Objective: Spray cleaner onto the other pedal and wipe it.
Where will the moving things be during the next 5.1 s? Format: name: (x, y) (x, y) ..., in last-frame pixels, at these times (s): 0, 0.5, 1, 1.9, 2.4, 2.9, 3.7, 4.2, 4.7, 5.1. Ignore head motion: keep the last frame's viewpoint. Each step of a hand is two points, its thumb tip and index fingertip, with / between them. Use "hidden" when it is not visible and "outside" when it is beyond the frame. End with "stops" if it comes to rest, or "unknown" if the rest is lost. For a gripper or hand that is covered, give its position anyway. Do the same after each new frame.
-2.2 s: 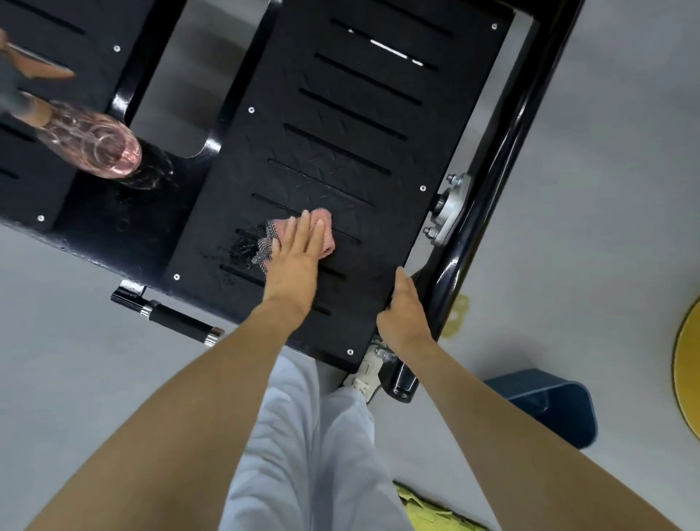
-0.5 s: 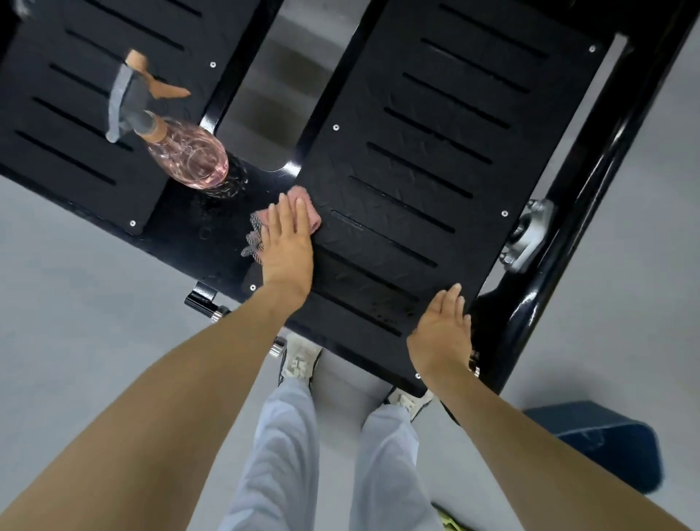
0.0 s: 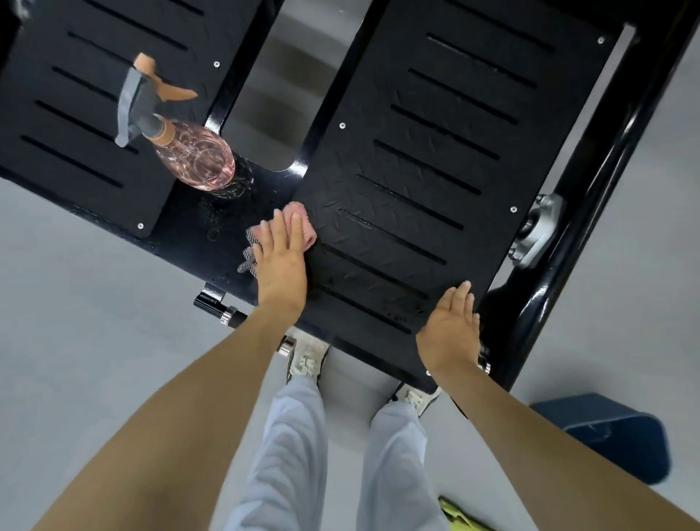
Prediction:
pink cleaning cloth: (282, 232) (289, 256) (357, 291) (413, 324) (431, 307) (450, 290) (336, 319) (261, 274) (266, 305) (323, 337)
left hand: (282, 262)/(290, 208) (279, 286)/(304, 233) (333, 307)/(381, 278) (397, 349)/(443, 311) unknown
right hand: (427, 325)/(460, 286) (432, 335)/(461, 288) (438, 358)/(459, 315) (454, 361)/(447, 343) (456, 361)/(448, 345) (462, 361)/(454, 346) (412, 397)/(439, 360) (400, 394)/(431, 362) (394, 398)/(429, 365) (406, 406)/(433, 367)

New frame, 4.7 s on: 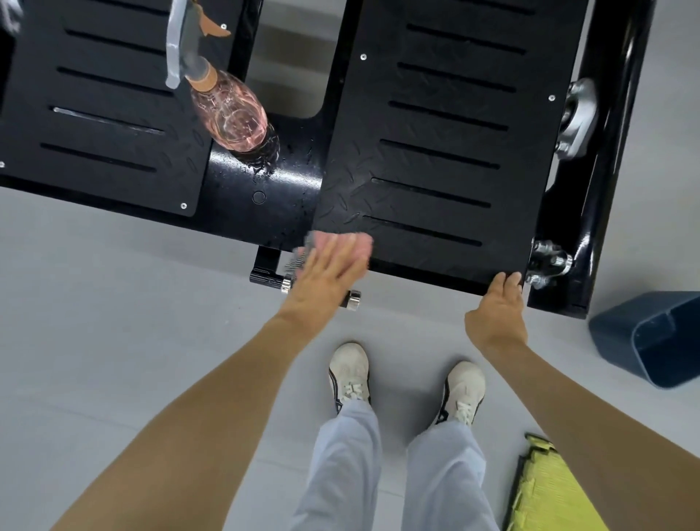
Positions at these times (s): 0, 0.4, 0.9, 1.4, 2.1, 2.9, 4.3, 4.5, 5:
pink cleaning cloth: (332, 252) (394, 273) (384, 271) (466, 303) (294, 262) (424, 266) (472, 250) (489, 255) (485, 269)
left hand: (314, 286)/(365, 245) (407, 309)/(402, 260) (392, 289)/(389, 250) (474, 330)/(501, 304) (273, 280)/(312, 241) (403, 275)/(427, 243) (465, 252)/(468, 236) (480, 256)/(478, 243) (493, 267)/(494, 260)
right hand: (484, 312)/(509, 272) (499, 316)/(513, 272) (524, 323)/(519, 292) (551, 324)/(539, 298) (483, 313)/(485, 269) (463, 249)/(460, 237) (518, 272)/(505, 224) (525, 270)/(513, 218) (517, 276)/(521, 212)

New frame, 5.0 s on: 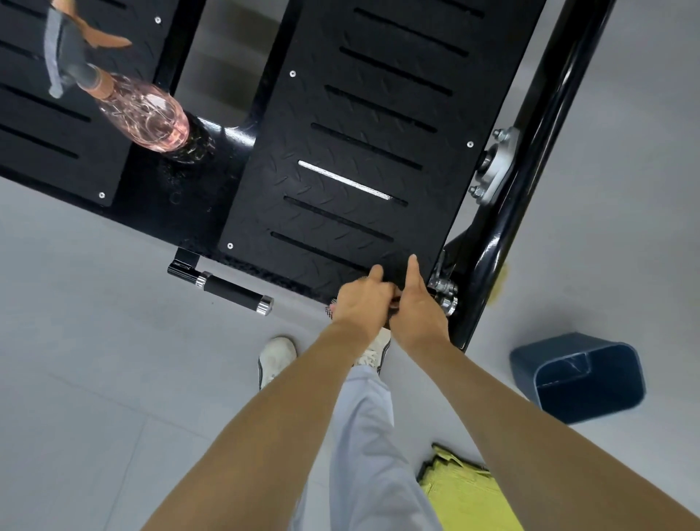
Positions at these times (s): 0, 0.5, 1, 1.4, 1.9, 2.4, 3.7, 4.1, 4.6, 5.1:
pink cleaning cloth: (377, 300) (376, 289) (312, 258) (330, 271) (304, 259) (303, 252) (377, 249) (353, 231) (355, 234) (327, 223)
left hand: (382, 300)/(389, 292) (371, 284)/(376, 275) (297, 265)/(307, 249) (321, 267)/(336, 256) (285, 261)/(300, 244) (285, 263)/(294, 244) (369, 249)/(377, 234) (335, 232)/(350, 215) (340, 234)/(364, 218) (313, 224)/(321, 210)
right hand: (400, 312)/(416, 253) (399, 316)/(411, 249) (387, 305)/(403, 249) (384, 311)/(399, 256) (383, 311)/(394, 258) (378, 307)/(396, 260) (384, 287)/(410, 246) (387, 292)/(412, 247) (375, 296)/(406, 240) (378, 290)/(403, 241)

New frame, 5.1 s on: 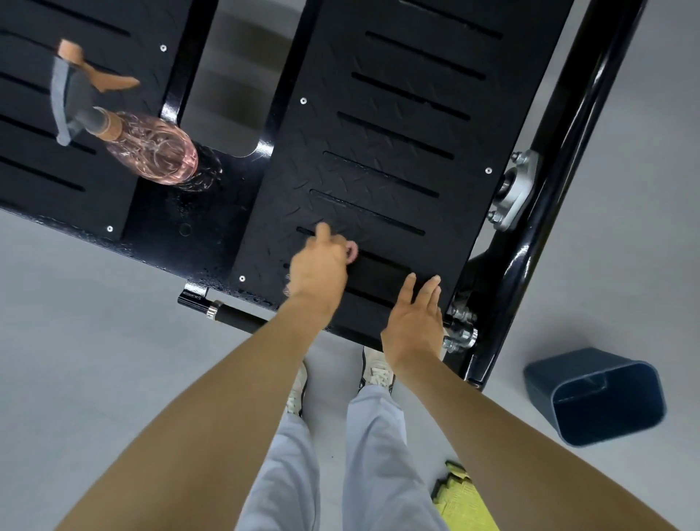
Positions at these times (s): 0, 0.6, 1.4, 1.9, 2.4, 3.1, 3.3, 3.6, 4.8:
pink cleaning cloth: (341, 253) (312, 238) (421, 237) (397, 237) (319, 208) (305, 199) (321, 204) (424, 248) (428, 203)
left hand: (327, 256)/(334, 239) (300, 252)/(306, 235) (399, 262)/(410, 250) (380, 265)/(390, 239) (300, 222)/(323, 186) (289, 219)/(300, 185) (310, 223)/(311, 193) (421, 251)/(426, 232) (424, 205)/(436, 180)
right hand: (394, 321)/(420, 271) (391, 320)/(421, 271) (436, 276)/(439, 238) (419, 280)/(449, 235) (422, 283)/(450, 237) (421, 284)/(449, 237) (419, 281)/(448, 237) (436, 275)/(448, 230) (459, 208)/(477, 168)

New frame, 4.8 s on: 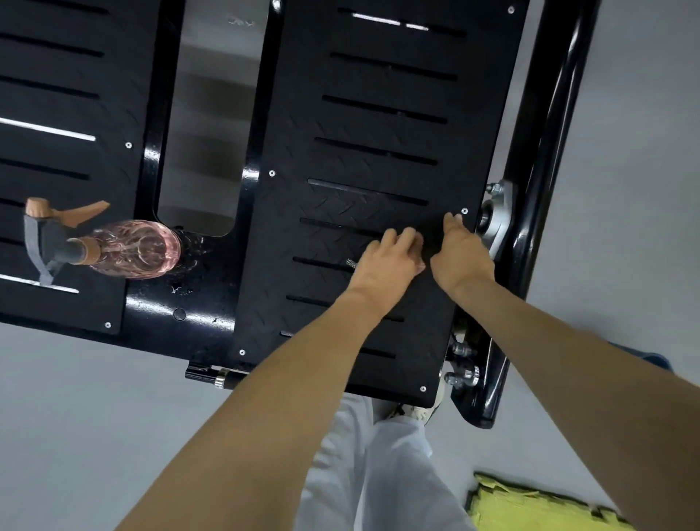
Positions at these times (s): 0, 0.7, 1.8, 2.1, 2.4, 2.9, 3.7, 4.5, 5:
pink cleaning cloth: (410, 254) (384, 249) (434, 213) (390, 208) (436, 214) (335, 191) (309, 185) (448, 171) (419, 165)
left hand: (407, 258)/(414, 229) (370, 264)/(380, 241) (412, 224)/(434, 196) (384, 210)/(391, 188) (423, 211)/(427, 193) (329, 197)/(334, 168) (290, 204)/(301, 180) (440, 167)/(449, 146) (414, 164)/(420, 146)
right hand: (442, 254)/(453, 209) (435, 261)/(448, 214) (443, 265)/(448, 214) (445, 267)/(452, 212) (443, 268)/(451, 211) (443, 272)/(451, 213) (441, 274)/(449, 212) (447, 233)/(468, 182) (423, 220)/(479, 137)

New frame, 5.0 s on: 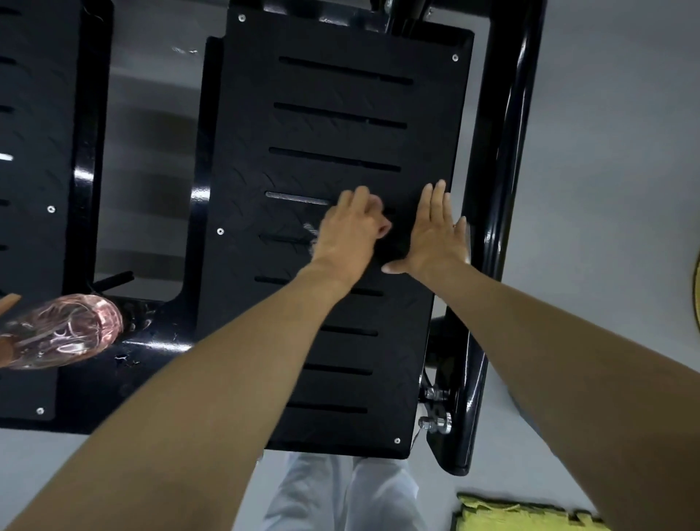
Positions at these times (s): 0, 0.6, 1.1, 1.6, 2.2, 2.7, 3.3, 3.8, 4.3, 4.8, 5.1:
pink cleaning cloth: (375, 219) (264, 201) (394, 213) (400, 175) (391, 175) (310, 169) (384, 180) (412, 132) (404, 135) (278, 119) (345, 141)
left hand: (369, 219)/(375, 198) (240, 234)/(258, 207) (395, 221)/(394, 203) (393, 177)/(406, 156) (379, 182)/(396, 154) (301, 177)/(304, 153) (371, 187)/(383, 169) (397, 135)/(412, 111) (393, 139)/(397, 124) (266, 150)/(266, 95) (325, 151)/(347, 111)
right hand: (384, 270)/(433, 186) (388, 273)/(433, 186) (394, 258)/(432, 185) (389, 268)/(432, 187) (393, 269)/(433, 187) stops

